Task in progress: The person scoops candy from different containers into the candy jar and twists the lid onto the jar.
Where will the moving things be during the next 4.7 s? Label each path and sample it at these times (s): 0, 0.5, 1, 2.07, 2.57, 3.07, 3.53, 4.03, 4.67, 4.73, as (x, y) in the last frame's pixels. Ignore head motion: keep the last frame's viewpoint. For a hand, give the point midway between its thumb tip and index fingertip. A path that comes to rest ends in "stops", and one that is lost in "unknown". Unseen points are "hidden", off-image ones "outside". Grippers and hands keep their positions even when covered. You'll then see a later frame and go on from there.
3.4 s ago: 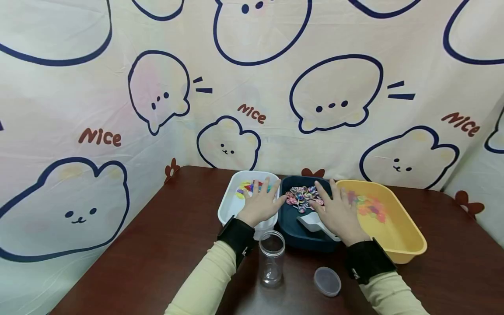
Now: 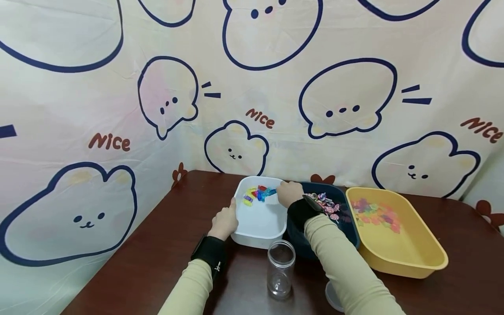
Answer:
white plastic scoop: (270, 193) (261, 194) (256, 196) (257, 196) (258, 194) (257, 195) (257, 191) stops
scoopful of bright translucent candies: (262, 192) (255, 190) (251, 193) (251, 191) (251, 189) (251, 190) (253, 185) (257, 187) stops
right hand: (289, 196) (278, 193) (273, 199) (275, 207) (279, 206) (279, 207) (279, 205) (280, 205) (282, 201) (284, 201)

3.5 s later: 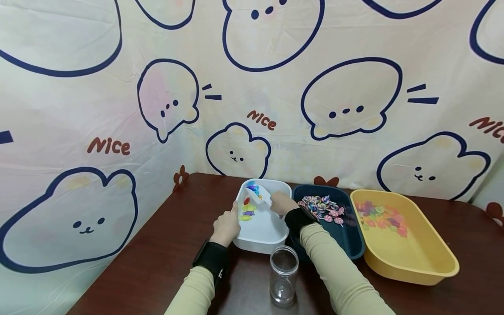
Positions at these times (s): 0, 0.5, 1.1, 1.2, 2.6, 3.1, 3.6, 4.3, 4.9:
white plastic scoop: (259, 194) (260, 192) (260, 192) (261, 193) (351, 260) (330, 271) (347, 262) (363, 259) (356, 261)
clear plastic jar: (283, 277) (283, 277) (283, 277) (283, 277) (283, 277) (286, 279) (304, 276) (321, 277) (321, 277)
scoopful of bright translucent candies: (254, 188) (258, 190) (258, 191) (259, 190) (346, 254) (325, 266) (340, 261) (321, 285) (319, 296)
left hand: (245, 213) (245, 213) (246, 213) (246, 213) (265, 232) (300, 268) (318, 268) (334, 268) (329, 258)
right hand: (282, 208) (282, 208) (284, 204) (287, 204) (395, 286) (376, 289) (398, 272) (421, 266) (400, 263)

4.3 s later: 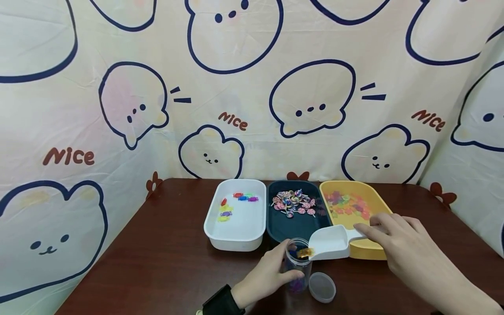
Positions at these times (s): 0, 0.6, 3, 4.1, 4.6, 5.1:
white plastic scoop: (332, 242) (326, 245) (285, 206) hidden hidden (289, 198)
scoopful of swirl lollipops: (292, 202) (292, 202) (281, 198) hidden hidden (287, 193)
left hand: (308, 256) (303, 246) (280, 221) stops
right hand: (378, 241) (362, 242) (299, 209) unknown

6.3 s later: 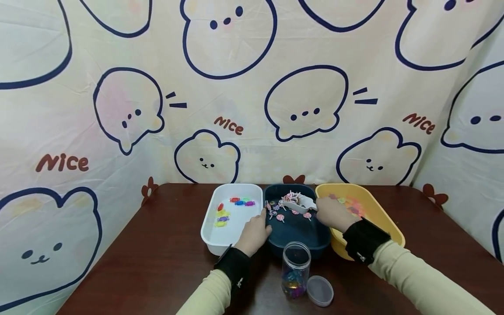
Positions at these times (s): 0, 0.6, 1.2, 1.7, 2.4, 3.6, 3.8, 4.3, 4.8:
white plastic scoop: (301, 204) (324, 214) (338, 228) (333, 250) (332, 251) (331, 245) stops
scoopful of swirl lollipops: (296, 199) (316, 209) (330, 222) (322, 244) (322, 251) (319, 247) (322, 248) stops
left hand: (276, 218) (272, 217) (275, 235) (302, 255) (308, 258) stops
right hand: (327, 215) (357, 227) (376, 238) (369, 255) (374, 249) (372, 243) stops

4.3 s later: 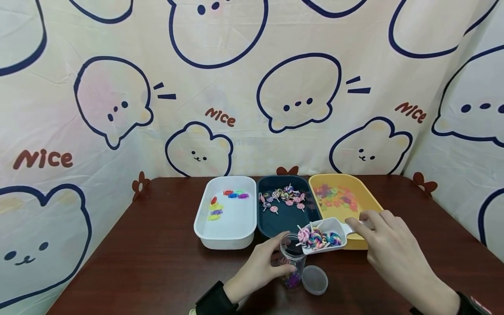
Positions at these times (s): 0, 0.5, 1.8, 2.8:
scoopful of swirl lollipops: (317, 238) (318, 239) (293, 269) (292, 270)
right hand: (367, 234) (367, 234) (364, 231) (361, 226)

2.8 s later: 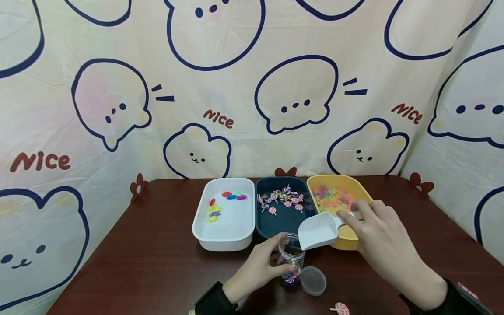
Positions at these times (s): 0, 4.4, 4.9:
left hand: (303, 251) (322, 229) (289, 211)

